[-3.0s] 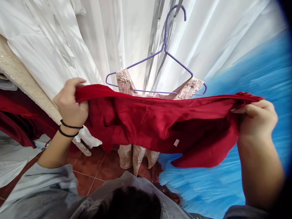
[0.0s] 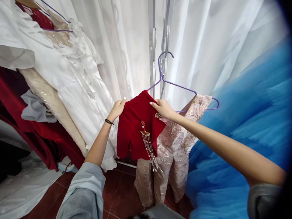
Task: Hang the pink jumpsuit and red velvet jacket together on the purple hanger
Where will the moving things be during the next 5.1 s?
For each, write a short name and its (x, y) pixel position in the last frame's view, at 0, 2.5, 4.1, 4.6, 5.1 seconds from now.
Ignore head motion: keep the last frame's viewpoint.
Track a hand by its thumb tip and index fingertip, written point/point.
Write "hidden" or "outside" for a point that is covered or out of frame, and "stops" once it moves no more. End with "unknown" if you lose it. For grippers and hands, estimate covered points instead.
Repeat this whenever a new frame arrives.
red velvet jacket: (139, 126) (145, 122) (153, 118) (161, 122) (162, 122)
left hand: (128, 95)/(123, 105) (147, 96)/(142, 97) unknown
right hand: (150, 101)/(157, 107) (202, 97)/(202, 96) (165, 128)/(169, 130) (208, 113)/(208, 113) (166, 140)/(184, 126)

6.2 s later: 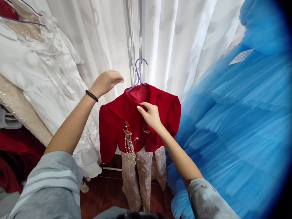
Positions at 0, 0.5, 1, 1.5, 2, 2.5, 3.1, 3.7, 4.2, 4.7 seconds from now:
left hand: (125, 83)/(125, 85) (127, 91)/(129, 91) (137, 109)/(142, 105) (143, 102)/(144, 102) (134, 115)/(130, 114) (132, 113)/(127, 115) (135, 110)/(139, 103) (136, 105)/(139, 102) (128, 122)/(127, 122) (119, 121)/(118, 120)
right hand: (137, 106)/(136, 107) (140, 110)/(138, 112) (150, 125)/(160, 114) (124, 128)/(128, 116) (147, 147)/(151, 143) (153, 154)/(154, 154) (151, 111)/(147, 102) (144, 103)/(141, 103) (163, 124)/(173, 118) unknown

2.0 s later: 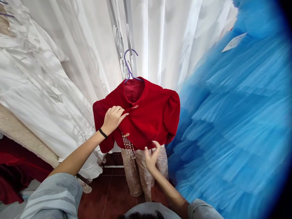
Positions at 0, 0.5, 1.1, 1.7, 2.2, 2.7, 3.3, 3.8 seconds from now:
red velvet jacket: (138, 119) (137, 120) (136, 120) (136, 120) (136, 118) (135, 116) (132, 117) (135, 116)
left hand: (128, 113)/(124, 112) (126, 111)/(121, 114) (129, 107)/(133, 100) (129, 102)/(132, 98) (122, 121)/(122, 121) (112, 121)/(112, 120) (125, 130)/(123, 124) (130, 126)/(122, 121)
right hand: (145, 144)/(148, 140) (151, 150)/(153, 150) (145, 107)/(140, 98) (137, 100)/(135, 100) (159, 119)/(169, 113) unknown

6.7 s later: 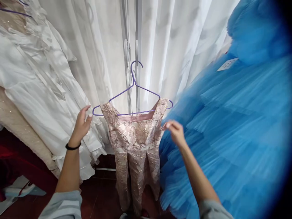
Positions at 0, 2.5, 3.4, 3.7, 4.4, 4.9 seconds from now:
pink jumpsuit: (136, 147) hidden (133, 189) (129, 160) (129, 148) (139, 140)

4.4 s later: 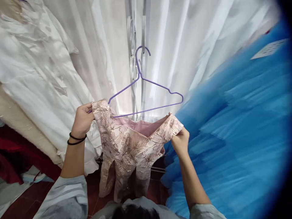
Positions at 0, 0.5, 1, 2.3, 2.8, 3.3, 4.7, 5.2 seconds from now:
red velvet jacket: hidden hidden hidden hidden hidden (135, 185) (99, 167) (86, 176)
pink jumpsuit: (132, 152) (146, 140) (144, 136) (138, 153) stops
left hand: (105, 110)/(102, 103) (107, 108)/(103, 105) (106, 106)/(104, 100) (118, 163)/(119, 159) unknown
right hand: (166, 129)/(167, 123) (181, 107)/(185, 99) (173, 100)/(178, 103) unknown

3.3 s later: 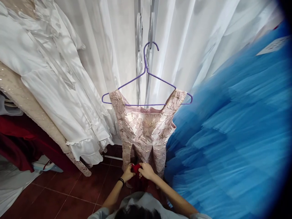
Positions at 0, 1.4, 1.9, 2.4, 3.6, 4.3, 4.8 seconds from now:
red velvet jacket: (138, 175) (108, 152) (96, 160) (82, 146) (124, 115) (124, 117) (128, 117)
right hand: (142, 169)/(140, 171) (117, 153)/(120, 124) (106, 125)/(95, 123) (88, 114)/(83, 112) unknown

